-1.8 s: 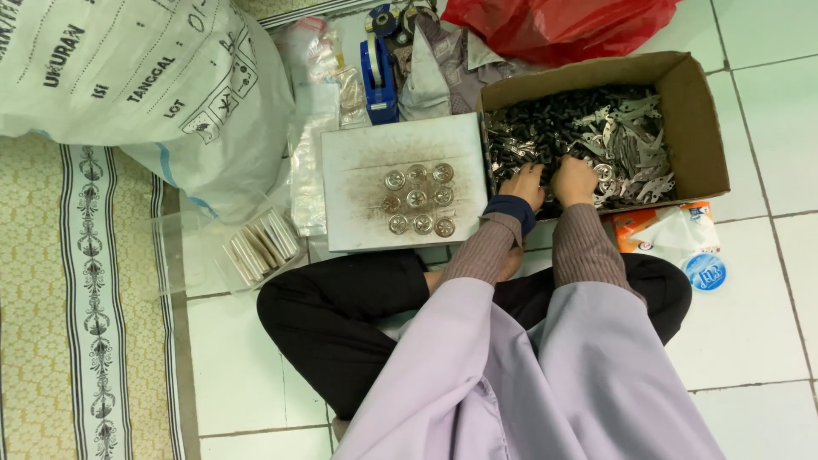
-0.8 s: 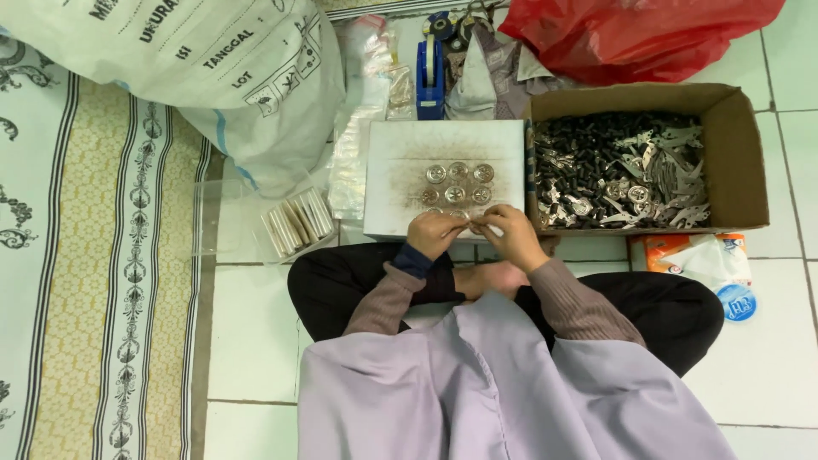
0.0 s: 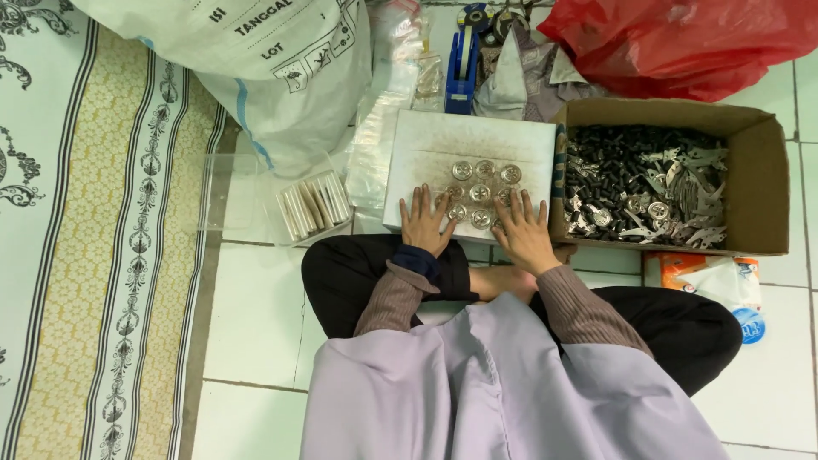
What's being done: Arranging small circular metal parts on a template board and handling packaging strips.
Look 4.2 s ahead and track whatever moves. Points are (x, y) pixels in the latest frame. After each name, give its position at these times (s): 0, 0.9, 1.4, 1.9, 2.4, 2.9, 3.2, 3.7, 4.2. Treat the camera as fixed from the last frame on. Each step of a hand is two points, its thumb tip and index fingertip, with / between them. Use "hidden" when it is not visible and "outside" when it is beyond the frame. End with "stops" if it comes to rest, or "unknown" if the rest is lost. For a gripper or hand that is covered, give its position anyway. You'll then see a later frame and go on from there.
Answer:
small clear plastic bag: hidden hidden hidden hidden (473, 206) (482, 206) (482, 204) (482, 189) (444, 181)
left hand: (457, 217)/(446, 192) (433, 192)/(422, 168) (378, 190)/(381, 189) (412, 192)/(406, 191) (468, 232)/(461, 207) (443, 204)/(423, 185) (418, 202)/(405, 189) (427, 206)/(425, 192) (446, 223)/(437, 196)
right hand: (492, 227)/(495, 198) (485, 216)/(498, 180) (488, 210)/(502, 176) (487, 212)/(499, 183) (496, 211)/(490, 214) (520, 200)/(516, 199) (528, 195)/(519, 195) (539, 187)/(564, 164) (454, 248)/(451, 211)

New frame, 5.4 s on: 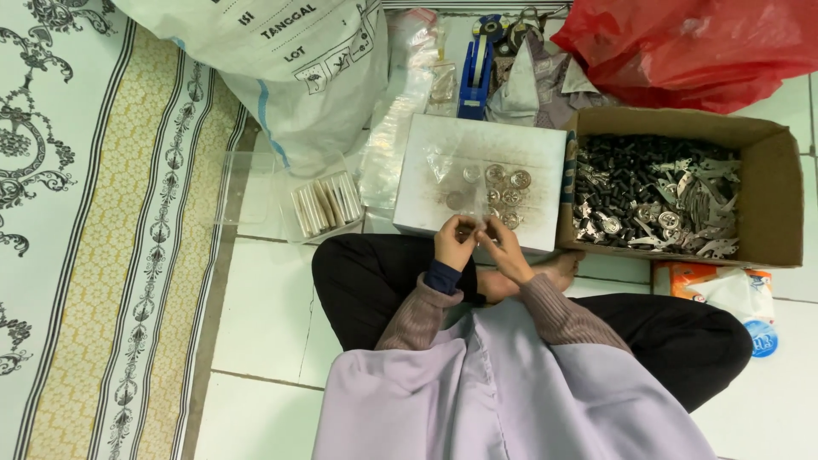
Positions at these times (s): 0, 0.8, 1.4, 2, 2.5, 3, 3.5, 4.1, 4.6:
small clear plastic bag: (460, 185) (395, 161) (477, 208) (469, 209) (399, 202) (464, 207) (470, 206) (417, 181) (405, 186)
round silver metal disc: (495, 215) (495, 215) (495, 215) hidden hidden (494, 211) (472, 181) hidden hidden
left hand: (481, 228)/(475, 225) (397, 192)/(392, 187) (474, 219)/(471, 215) (452, 198)/(449, 194) (388, 174)/(382, 170) (445, 190)/(441, 190) (457, 182)/(451, 183) (392, 160)/(386, 166) (389, 161)/(381, 168)
right hand: (478, 232)/(477, 230) (486, 240)/(480, 222) (505, 217)/(514, 197) (496, 216)/(495, 199) (473, 237)/(464, 223) (501, 210)/(508, 193) (481, 181)/(481, 179) (485, 183)/(485, 166) (469, 233)/(467, 224)

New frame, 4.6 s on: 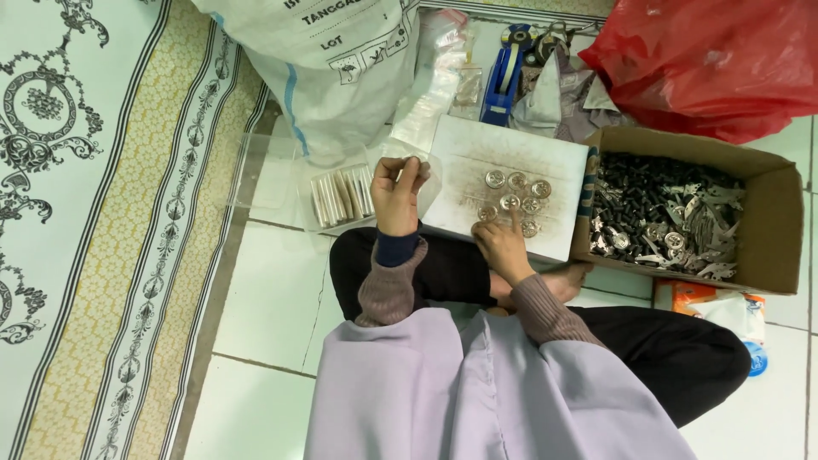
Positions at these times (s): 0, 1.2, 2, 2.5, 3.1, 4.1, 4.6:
small clear plastic bag: (428, 187) (481, 191) (470, 195) (497, 204) (485, 196) (493, 204) (497, 218)
round copper-tinted metal disc: (488, 212) (488, 212) (500, 216) (504, 175) hidden hidden hidden
round silver metal disc: (510, 202) (510, 202) (510, 202) (510, 202) (510, 202) (532, 197) (488, 191)
left hand: (415, 160)/(406, 166) (458, 163)/(449, 168) (453, 165)/(445, 171) (491, 184)/(481, 187) (462, 170)/(452, 177) (482, 184)/(473, 190) (498, 200)/(491, 204)
right hand: (477, 239)/(476, 230) (566, 177)/(541, 160) (502, 221)/(495, 211) (512, 173)/(514, 166) (539, 177)/(543, 160) (545, 200)/(551, 187) (503, 187)/(496, 177)

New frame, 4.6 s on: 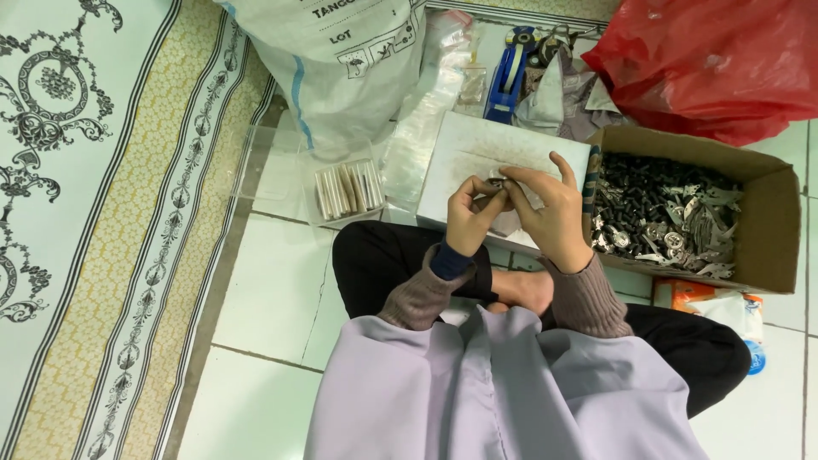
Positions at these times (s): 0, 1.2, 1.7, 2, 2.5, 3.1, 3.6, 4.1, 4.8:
small clear plastic bag: (502, 213) (470, 207) (497, 212) (499, 208) (468, 206) (494, 202) (504, 199) (486, 199) (494, 200)
round silver metal disc: (522, 176) (522, 176) (522, 176) (522, 176) (522, 176) (522, 176) (520, 175) (519, 175) (521, 210)
round silver metal disc: (535, 200) (535, 200) (535, 200) (535, 200) (534, 200) (535, 205) (530, 179) hidden hidden
round silver metal disc: hidden (516, 223) (500, 176) hidden hidden hidden hidden hidden hidden
left hand: (504, 195)/(497, 200) (461, 177)/(450, 180) (498, 191)/(492, 193) (484, 184)/(473, 187) (452, 176)/(440, 179) (486, 187)/(476, 191) (495, 184)/(487, 186) (473, 185)/(461, 189) (483, 182)/(474, 188)
right hand: (510, 181)/(504, 171) (521, 226)/(523, 223) (507, 179)/(515, 159) (546, 175)/(549, 147) (496, 225)/(527, 195) (540, 211)/(546, 196) (529, 186)/(534, 172) (499, 209)/(518, 176) (528, 211)/(529, 206)

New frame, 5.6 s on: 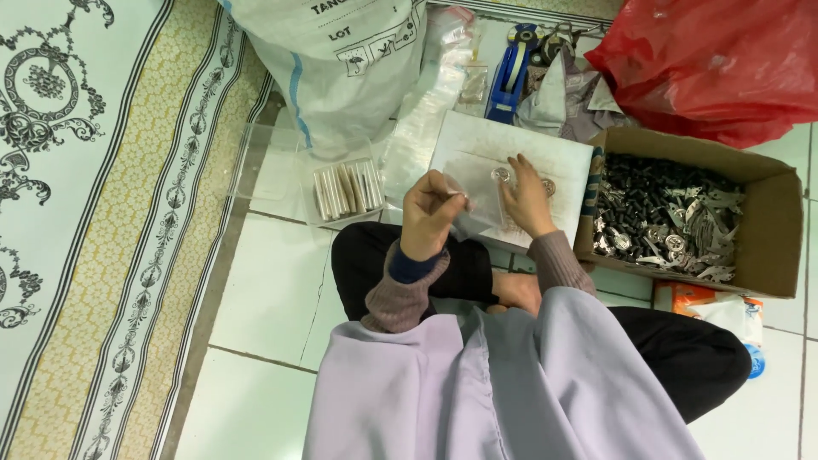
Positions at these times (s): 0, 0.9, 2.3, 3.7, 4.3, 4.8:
small clear plastic bag: (476, 201) (494, 202) (495, 199) (508, 196) (522, 218) (529, 220)
round silver metal disc: (501, 175) (540, 183) hidden hidden hidden hidden
round silver metal disc: (547, 187) hidden (520, 244) hidden hidden hidden
left hand: (467, 196)/(448, 196) (482, 179)/(472, 184) (487, 186)/(476, 187) (478, 186)/(470, 175) (501, 229)/(502, 223) (519, 224)/(515, 216)
right hand: (500, 184)/(509, 158) (548, 189)/(561, 169) (522, 246)/(519, 240) (506, 211)/(508, 240) (524, 239)/(523, 221) (539, 236)/(541, 227)

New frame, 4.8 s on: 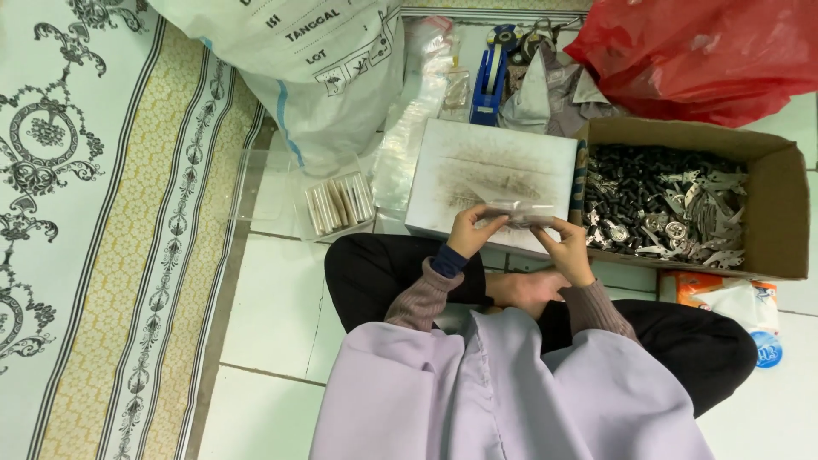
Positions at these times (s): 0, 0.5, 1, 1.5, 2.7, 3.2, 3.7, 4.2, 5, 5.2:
left hand: (508, 219)/(504, 212) (518, 208)/(515, 197) (495, 191)/(503, 188) (502, 209)/(500, 206) (498, 210)/(498, 206) (486, 209)/(494, 208) (487, 217)/(495, 210) (491, 212)/(498, 204) (494, 211)/(496, 205) (493, 208)/(495, 195)
right hand: (528, 229)/(530, 220) (548, 215)/(552, 213) (555, 200)/(552, 194) (572, 207)/(558, 205) (550, 215)/(546, 209) (547, 214)/(541, 213) (539, 225)/(533, 219) (549, 213)/(541, 207) (542, 221)/(537, 217) (545, 212)/(540, 206)

